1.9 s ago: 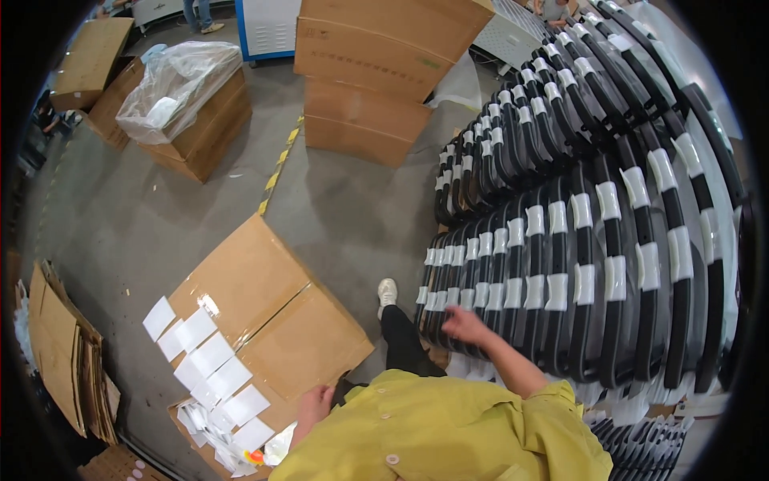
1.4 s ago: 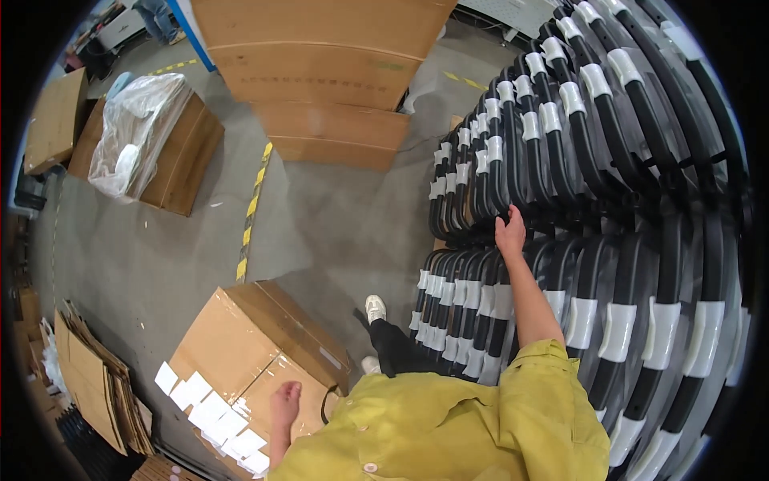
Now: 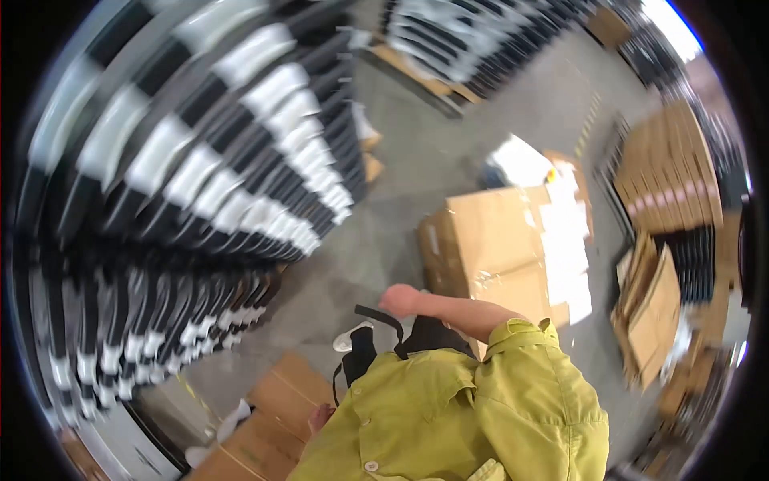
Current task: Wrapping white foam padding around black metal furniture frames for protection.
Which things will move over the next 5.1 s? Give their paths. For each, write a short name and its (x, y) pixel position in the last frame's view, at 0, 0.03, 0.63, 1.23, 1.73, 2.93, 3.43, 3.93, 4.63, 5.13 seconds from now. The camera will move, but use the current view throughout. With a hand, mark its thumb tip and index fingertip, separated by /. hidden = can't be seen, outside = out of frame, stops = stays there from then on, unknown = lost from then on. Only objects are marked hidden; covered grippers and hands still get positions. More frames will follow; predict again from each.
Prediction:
white foam padding sheet: (558, 284) (558, 284) (556, 302) (554, 307) (396, 289) (199, 322) (202, 322) (188, 323) (191, 321) (185, 326)
left hand: (328, 407)/(329, 404) (327, 403)/(328, 401) (374, 325)/(368, 330) (393, 320)/(389, 324) (381, 296)/(380, 287) (184, 322)/(178, 316) (191, 316)/(181, 310) (183, 332)/(180, 328) (189, 319)/(177, 323) (194, 321)/(186, 319)
right hand: (382, 313)/(389, 309) (401, 303)/(406, 302) (547, 312)/(549, 321) (549, 312)/(547, 318) (416, 299)/(415, 297) (219, 321)/(217, 318) (219, 323)/(216, 320) (204, 327)/(205, 325) (204, 320)/(211, 327) (189, 314)/(191, 321)

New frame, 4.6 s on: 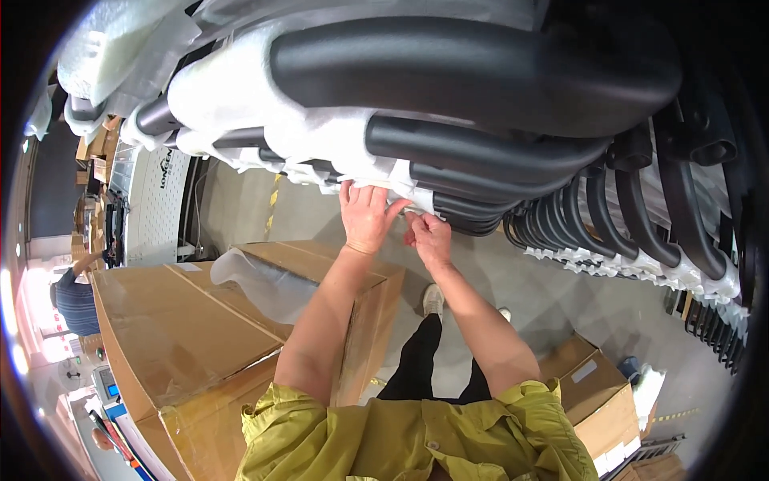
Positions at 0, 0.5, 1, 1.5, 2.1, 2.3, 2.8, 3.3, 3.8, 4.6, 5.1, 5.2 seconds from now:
white foam padding sheet: (411, 212) (399, 205) (404, 198) (411, 204) (416, 181) (411, 179) (420, 193) (420, 193) (420, 193) hidden hidden hidden
left hand: (405, 199)/(386, 186) (401, 203)/(396, 190) (409, 197)/(402, 188) (418, 178)/(416, 164) (418, 387)/(412, 374) (434, 429)/(427, 424) (372, 435)/(366, 426) unknown
right hand: (410, 213)/(409, 227) (413, 196)/(405, 204) (424, 196)/(417, 195) (431, 203)/(420, 175) (418, 190)/(420, 154) (412, 191)/(423, 159) (496, 348)/(502, 333) (521, 389)/(528, 384) (569, 404)/(572, 399) (536, 445)/(537, 442) outside outside

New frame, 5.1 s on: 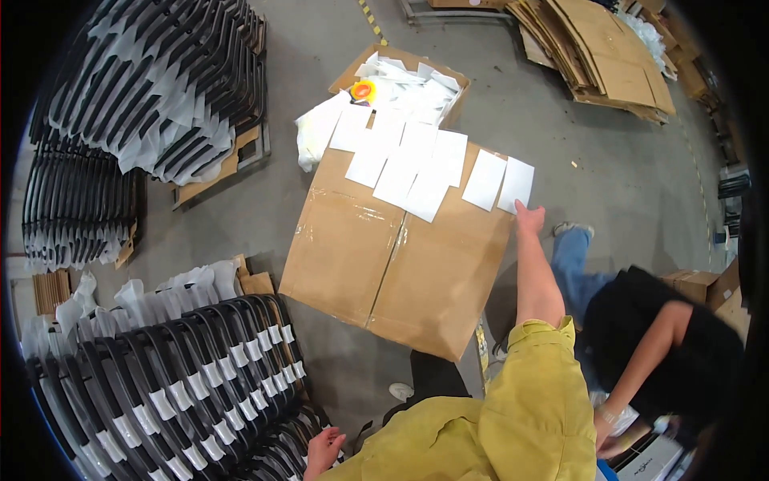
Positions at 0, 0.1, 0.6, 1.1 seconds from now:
white foam padding sheet: (517, 185) (520, 186) (518, 183) (222, 400)
left hand: (343, 436)/(338, 430) (343, 435)/(337, 429) (323, 411)/(318, 402) (289, 348)/(267, 317)
right hand: (519, 204)/(538, 207) (519, 204)/(533, 208) (526, 209)/(530, 205) (329, 319)/(314, 307)

